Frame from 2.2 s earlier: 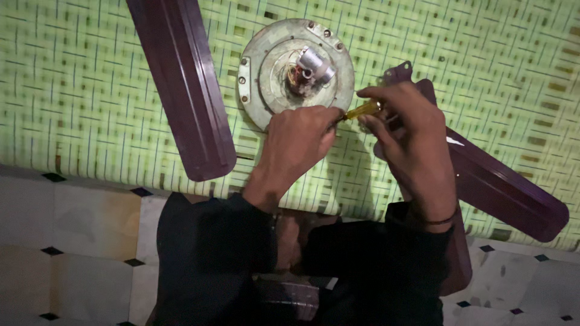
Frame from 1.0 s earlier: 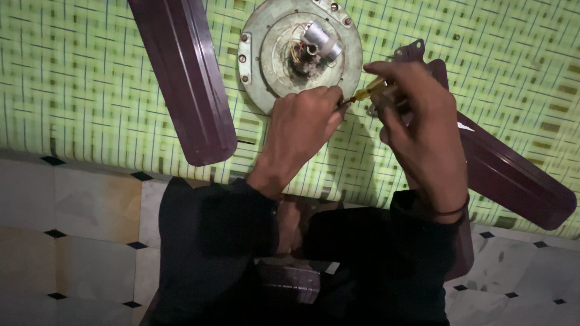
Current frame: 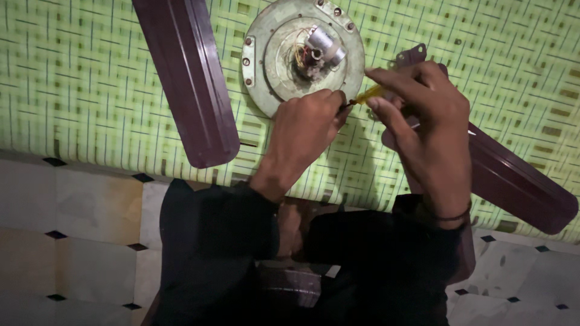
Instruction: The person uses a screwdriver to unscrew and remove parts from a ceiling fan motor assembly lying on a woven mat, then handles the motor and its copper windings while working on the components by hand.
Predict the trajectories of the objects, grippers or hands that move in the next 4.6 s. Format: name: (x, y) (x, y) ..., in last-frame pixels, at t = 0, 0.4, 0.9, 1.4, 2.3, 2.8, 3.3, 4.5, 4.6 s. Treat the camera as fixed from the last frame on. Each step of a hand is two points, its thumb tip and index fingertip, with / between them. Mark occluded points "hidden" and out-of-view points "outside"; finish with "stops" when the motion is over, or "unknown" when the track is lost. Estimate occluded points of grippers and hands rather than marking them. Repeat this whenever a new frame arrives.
left hand: (345, 114)/(339, 108) (344, 117)/(342, 105) (343, 118)/(346, 104) (344, 122)/(346, 104) (342, 118)/(344, 105) (349, 115)/(343, 104) (345, 116)/(342, 106) (347, 120)/(352, 98) (345, 120)/(350, 103)
right hand: (369, 104)/(369, 72) (387, 95)/(394, 74) (391, 97)/(385, 69) (381, 90)/(392, 62) (382, 99)/(386, 68) (388, 93)/(394, 56) (383, 96)/(377, 76) (388, 101)/(379, 74) (385, 99)/(379, 69)

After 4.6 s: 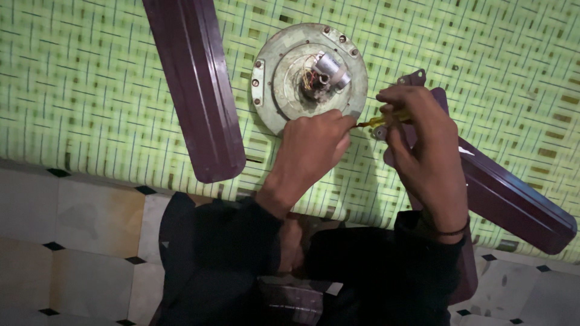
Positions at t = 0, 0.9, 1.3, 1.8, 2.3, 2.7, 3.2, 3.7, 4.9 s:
yellow-handled screwdriver: (381, 120) (380, 115) (376, 116) (377, 120) (379, 119) (377, 118) (381, 116) (390, 118) (393, 120)
right hand: (387, 119)/(381, 91) (388, 117)/(387, 86) (380, 114)/(382, 88) (382, 118)/(384, 97) (384, 120)/(381, 105) (386, 115)/(380, 104) (393, 109)/(388, 98) (407, 102)/(408, 82) (405, 97)/(408, 81)

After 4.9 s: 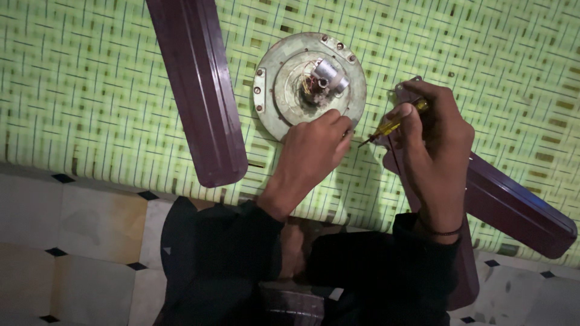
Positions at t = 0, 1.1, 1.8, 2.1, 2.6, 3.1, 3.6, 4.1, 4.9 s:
yellow-handled screwdriver: (391, 125) (391, 126) (391, 127) (392, 125) (393, 123) (395, 122) (399, 119) (413, 115) (409, 116)
small metal screw: hidden hidden hidden hidden (349, 132) (351, 129) (355, 125) (332, 73) (332, 71)
left hand: (350, 138)/(347, 128) (351, 144)/(353, 121) (353, 142)/(345, 127) (346, 141)/(350, 126) (354, 138)/(345, 129) (355, 135)/(343, 131) (360, 132)/(352, 124) (328, 92)/(331, 74) (321, 89)/(329, 73)
right hand: (403, 103)/(405, 88) (406, 102)/(409, 86) (407, 102)/(411, 88) (410, 99)/(414, 89) (411, 98)/(413, 87) (411, 98)/(414, 90) (416, 98)/(419, 90) (444, 91)/(448, 77) (438, 92)/(437, 82)

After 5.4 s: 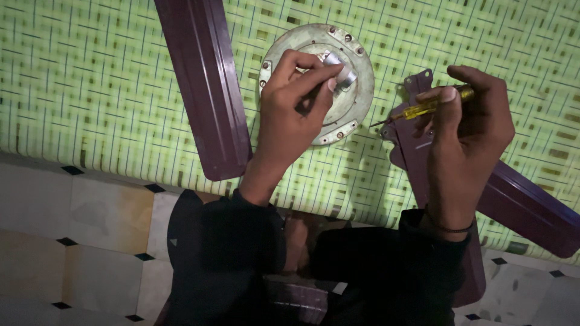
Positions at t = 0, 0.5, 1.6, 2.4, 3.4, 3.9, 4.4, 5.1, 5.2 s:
yellow-handled screwdriver: (417, 110) (416, 111) (410, 112) (406, 111) (399, 109) (388, 99) (382, 96) (378, 97) (377, 97)
left hand: (331, 82)/(340, 68) (336, 90)/(335, 59) (258, 58)/(256, 51) (237, 75)/(233, 69) (247, 74)/(237, 64) (249, 72)/(237, 49) (333, 119)/(325, 52) (324, 109)/(324, 61) (324, 108)/(325, 63)
right hand: (448, 85)/(450, 69) (446, 88)/(447, 72) (435, 85)/(434, 78) (433, 85)/(432, 75) (409, 92)/(423, 72) (408, 94)/(406, 86) (415, 83)/(399, 92) (412, 83)/(392, 99) (411, 84)/(391, 101)

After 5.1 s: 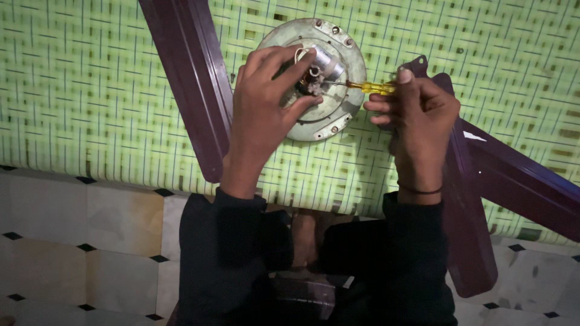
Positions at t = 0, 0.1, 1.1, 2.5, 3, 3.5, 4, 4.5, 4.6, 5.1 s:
yellow-handled screwdriver: (372, 88) (372, 88) (359, 93) stops
left hand: (320, 104)/(315, 56) (319, 103)/(316, 58) (288, 81)/(298, 50) (301, 78)/(299, 52) (310, 80)/(303, 51) (311, 81)/(304, 56) (319, 83)/(305, 55) stops
right hand: (407, 72)/(387, 89) (406, 72)/(388, 91) (381, 81)/(375, 94) (383, 86)/(383, 108) (385, 88)/(385, 107) (385, 87)/(387, 107) (378, 89)/(373, 98) (362, 101)/(358, 94) (363, 99)/(361, 91) (366, 96)/(358, 99)

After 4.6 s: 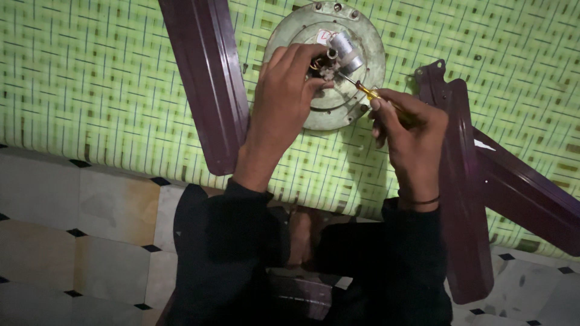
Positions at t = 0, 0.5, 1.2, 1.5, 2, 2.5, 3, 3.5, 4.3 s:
yellow-handled screwdriver: (373, 95) (372, 94) (362, 99) (360, 100) (367, 98) (334, 112) (371, 105) (365, 105) (366, 101)
left hand: (333, 81)/(322, 51) (335, 81)/(324, 49) (325, 74)/(325, 39) (326, 79)/(323, 41) (334, 81)/(325, 42) (328, 84)/(331, 52) (334, 85)/(330, 52) (335, 86)/(331, 52) (340, 86)/(334, 48)
right hand: (375, 100)/(373, 92) (379, 97)/(370, 100) (362, 108)/(356, 98) (359, 108)/(360, 93) (362, 103)/(366, 84) (334, 120)/(336, 112) (364, 108)/(363, 103) (365, 100)/(355, 118) (363, 100)/(354, 101)

